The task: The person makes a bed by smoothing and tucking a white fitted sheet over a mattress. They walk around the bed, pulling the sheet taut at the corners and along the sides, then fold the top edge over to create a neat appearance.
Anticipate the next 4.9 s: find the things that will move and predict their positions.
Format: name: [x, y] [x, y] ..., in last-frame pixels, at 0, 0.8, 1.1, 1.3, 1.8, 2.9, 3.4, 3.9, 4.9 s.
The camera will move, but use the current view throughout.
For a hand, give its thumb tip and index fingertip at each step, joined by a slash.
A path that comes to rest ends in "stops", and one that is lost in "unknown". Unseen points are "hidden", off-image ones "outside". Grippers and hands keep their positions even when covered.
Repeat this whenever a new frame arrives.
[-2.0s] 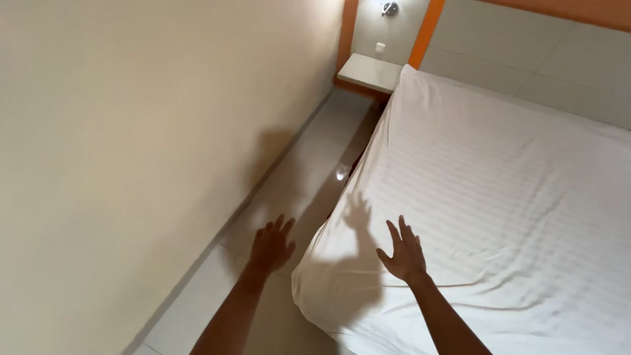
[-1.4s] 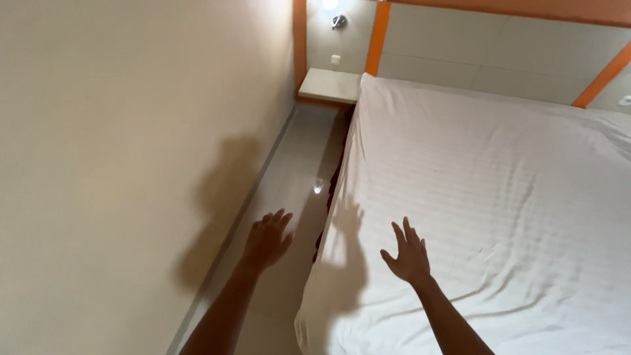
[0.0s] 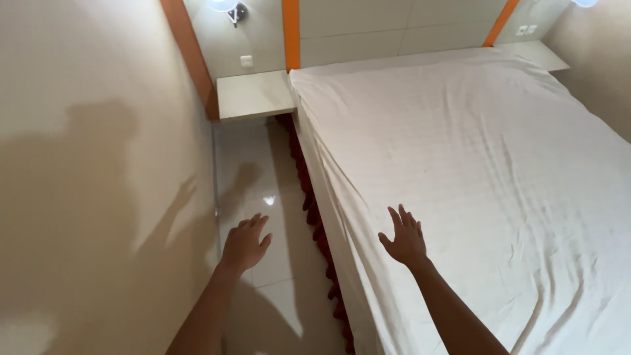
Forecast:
white bed sheet: [473, 187] [473, 187] [473, 187] [446, 196] [435, 200] [434, 191] [426, 182] [421, 179] [435, 191]
left hand: [269, 235]/[264, 216] [300, 186]/[299, 177] [324, 200]/[325, 193] [340, 206]/[343, 197] [352, 190]/[361, 182] [341, 187]/[344, 175] [333, 170]/[343, 154] [336, 167]/[342, 161] [354, 208]/[362, 196]
right hand: [380, 236]/[391, 208] [362, 207]/[368, 195] [366, 220]/[372, 207] [363, 223]/[376, 206] [370, 219]/[374, 201] [350, 193]/[355, 176] [347, 192]/[354, 174] [353, 191]/[352, 176] [365, 225]/[374, 203]

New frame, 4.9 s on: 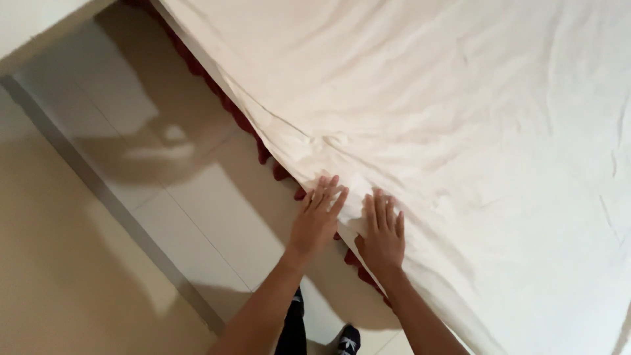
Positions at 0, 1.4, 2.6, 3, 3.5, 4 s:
white bed sheet: [463, 128] [472, 140] outside stops
left hand: [331, 214]/[345, 187] [346, 229]/[363, 211] [50, 78]/[31, 22] outside outside outside
right hand: [360, 239]/[371, 196] [381, 264]/[388, 227] [326, 134]/[360, 67] outside outside outside

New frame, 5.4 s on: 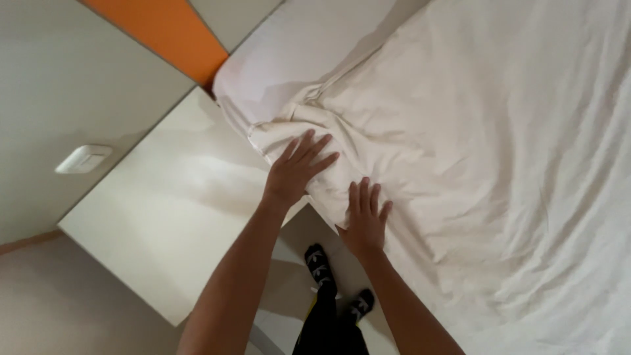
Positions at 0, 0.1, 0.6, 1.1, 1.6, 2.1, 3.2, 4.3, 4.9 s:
white bed sheet: [503, 182] [500, 180] [492, 195] [486, 217] [499, 217] [510, 214] [507, 206] [512, 248] [516, 237]
left hand: [312, 169]/[337, 150] [313, 180]/[337, 150] [293, 180]/[299, 176] [245, 212]/[257, 203] [234, 212]/[250, 187] [292, 237]/[306, 212] [348, 256]/[361, 226] [339, 281]/[359, 263] [297, 284]/[300, 254]
right hand: [338, 226]/[355, 183] [341, 227]/[352, 185] [340, 230]/[332, 198] [297, 256]/[292, 226] [331, 282]/[319, 237] [351, 284]/[364, 243] [365, 277]/[381, 236] [401, 318]/[422, 290] [355, 326]/[377, 286]

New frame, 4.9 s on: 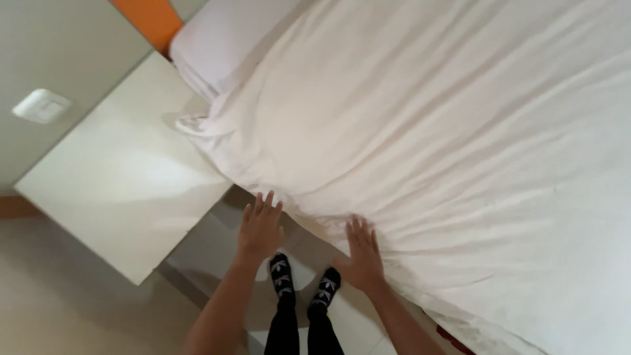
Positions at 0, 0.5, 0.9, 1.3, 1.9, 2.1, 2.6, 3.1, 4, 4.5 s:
white bed sheet: [454, 153] [445, 148] [445, 148] [445, 148] [415, 123] [423, 121] [452, 115] [525, 144] [531, 156] [482, 150]
left hand: [280, 229]/[279, 202] [236, 212]/[224, 190] [228, 156]/[210, 134] [231, 107]/[221, 94] [261, 115]/[233, 81] [264, 112]/[250, 87] [265, 120]/[269, 104] [316, 174]/[325, 154] [288, 217]/[282, 186] [269, 226]/[267, 204]
right hand: [335, 259]/[350, 221] [340, 214]/[336, 185] [313, 145]/[306, 120] [280, 84]/[278, 77] [280, 94]/[266, 74] [292, 96]/[286, 88] [315, 107]/[309, 94] [374, 173]/[372, 156] [382, 196]/[376, 161] [333, 214]/[311, 176]

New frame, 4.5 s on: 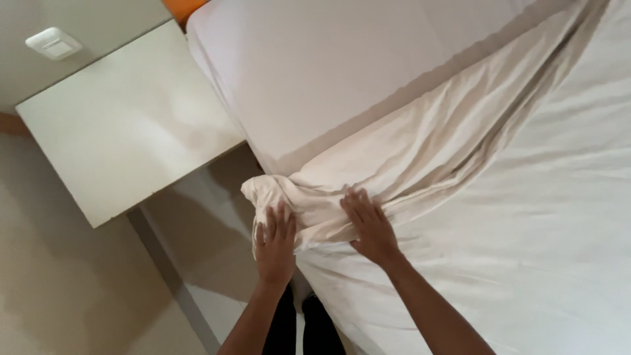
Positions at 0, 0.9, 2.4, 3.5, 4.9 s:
white bed sheet: [503, 212] [465, 263] [629, 262] stops
left hand: [286, 236]/[290, 214] [244, 249]/[262, 224] outside outside outside
right hand: [352, 241]/[344, 200] [323, 288]/[303, 266] outside unknown

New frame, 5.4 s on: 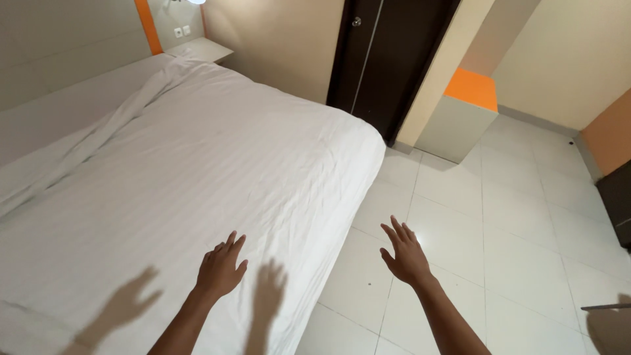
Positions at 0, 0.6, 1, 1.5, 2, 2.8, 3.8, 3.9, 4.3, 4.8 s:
left hand: [245, 262]/[241, 237] [321, 190]/[315, 170] [357, 151]/[351, 134] [376, 131]/[368, 116] [370, 101]/[361, 90] [348, 65]/[340, 54] [318, 45]/[305, 40] [313, 45]/[300, 40] [291, 42]/[278, 36] [268, 40]/[256, 36]
right hand: [382, 250]/[383, 225] [422, 194]/[425, 174] [443, 168]/[449, 149] [452, 144]/[455, 127] [437, 104]/[439, 90] [396, 61]/[394, 49] [344, 32]/[338, 21] [338, 29]/[332, 18] [312, 26]/[304, 16] [280, 25]/[270, 15]

